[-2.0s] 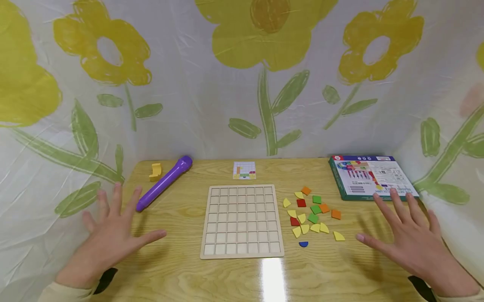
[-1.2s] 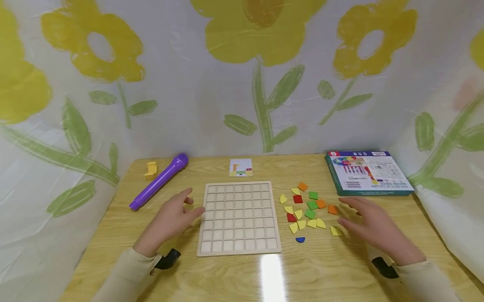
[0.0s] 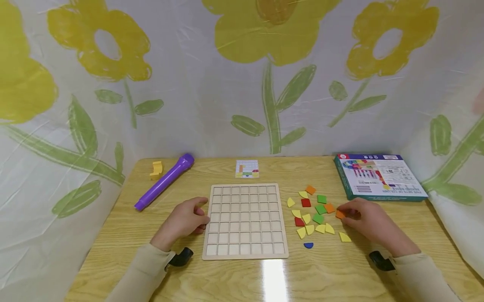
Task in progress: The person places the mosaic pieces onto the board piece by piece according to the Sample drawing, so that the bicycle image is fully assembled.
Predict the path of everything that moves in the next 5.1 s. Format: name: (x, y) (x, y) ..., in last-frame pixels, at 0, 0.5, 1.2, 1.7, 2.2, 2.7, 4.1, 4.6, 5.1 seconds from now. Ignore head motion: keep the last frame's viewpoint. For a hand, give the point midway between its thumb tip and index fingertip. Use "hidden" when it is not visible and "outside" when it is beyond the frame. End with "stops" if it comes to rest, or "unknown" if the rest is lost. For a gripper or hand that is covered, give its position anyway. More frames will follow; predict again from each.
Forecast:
orange square tile: (340, 215) (310, 203) (239, 204) (229, 208) stops
right hand: (332, 214) (302, 203) (234, 202) (224, 205) (220, 206) (220, 206) (294, 194) (319, 204) (323, 206)

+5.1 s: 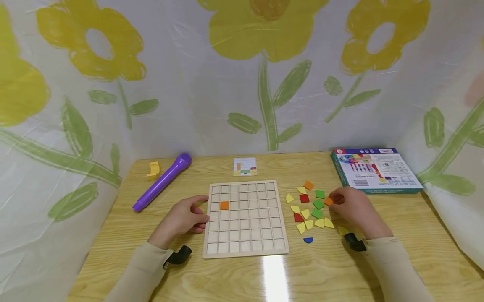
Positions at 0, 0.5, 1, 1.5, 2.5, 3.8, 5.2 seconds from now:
orange square tile: (329, 201) (324, 200) (276, 198) (230, 211) (224, 214) stops
right hand: (322, 201) (316, 201) (270, 198) (227, 210) (219, 212) (298, 184) (302, 186)

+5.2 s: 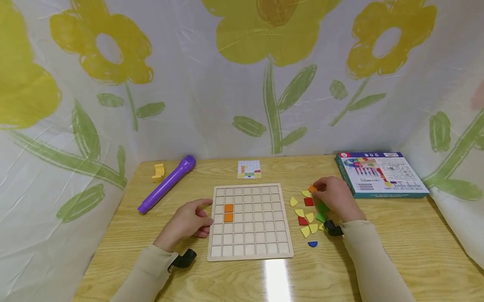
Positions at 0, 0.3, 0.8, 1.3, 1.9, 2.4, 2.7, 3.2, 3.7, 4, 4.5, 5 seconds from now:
orange square tile: (312, 189) (308, 189) (261, 209) (230, 226) stops
right hand: (306, 189) (301, 188) (256, 210) (226, 224) (222, 225) (222, 226) (222, 227) (254, 214) (299, 215) (299, 215) (302, 212) (302, 211)

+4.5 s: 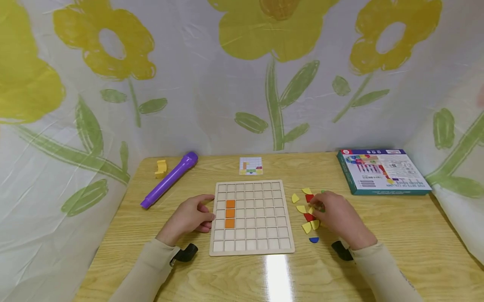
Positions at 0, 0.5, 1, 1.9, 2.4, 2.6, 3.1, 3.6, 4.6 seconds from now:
yellow quarter-circle tile: (312, 211) (310, 209) (310, 209) (264, 201) (242, 202) stops
right hand: (304, 209) (303, 208) (303, 208) (259, 201) (236, 201) stops

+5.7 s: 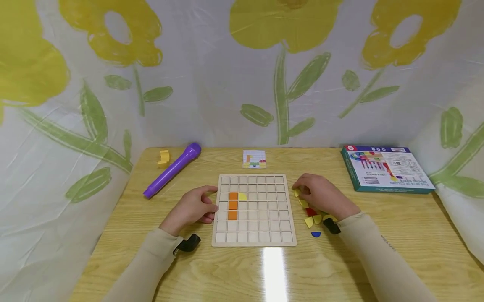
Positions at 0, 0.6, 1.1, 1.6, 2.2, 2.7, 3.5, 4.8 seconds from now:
yellow quarter-circle tile: (296, 193) (290, 192) (231, 215) (220, 226) stops
right hand: (290, 192) (284, 193) (227, 214) (217, 225) (216, 225) (216, 225) (301, 203) (331, 220)

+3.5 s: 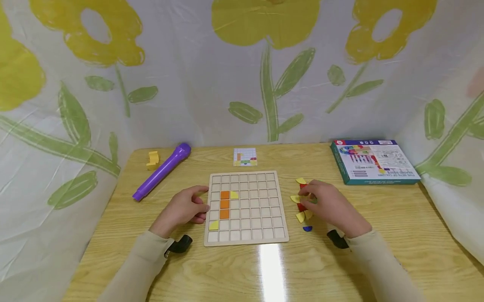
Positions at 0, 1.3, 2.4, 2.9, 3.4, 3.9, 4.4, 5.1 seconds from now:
yellow quarter-circle tile: hidden hidden (339, 219) (288, 211) (227, 223) stops
right hand: (292, 199) (321, 214) (330, 220) (281, 211) (222, 223) (217, 223) (216, 223) (250, 214)

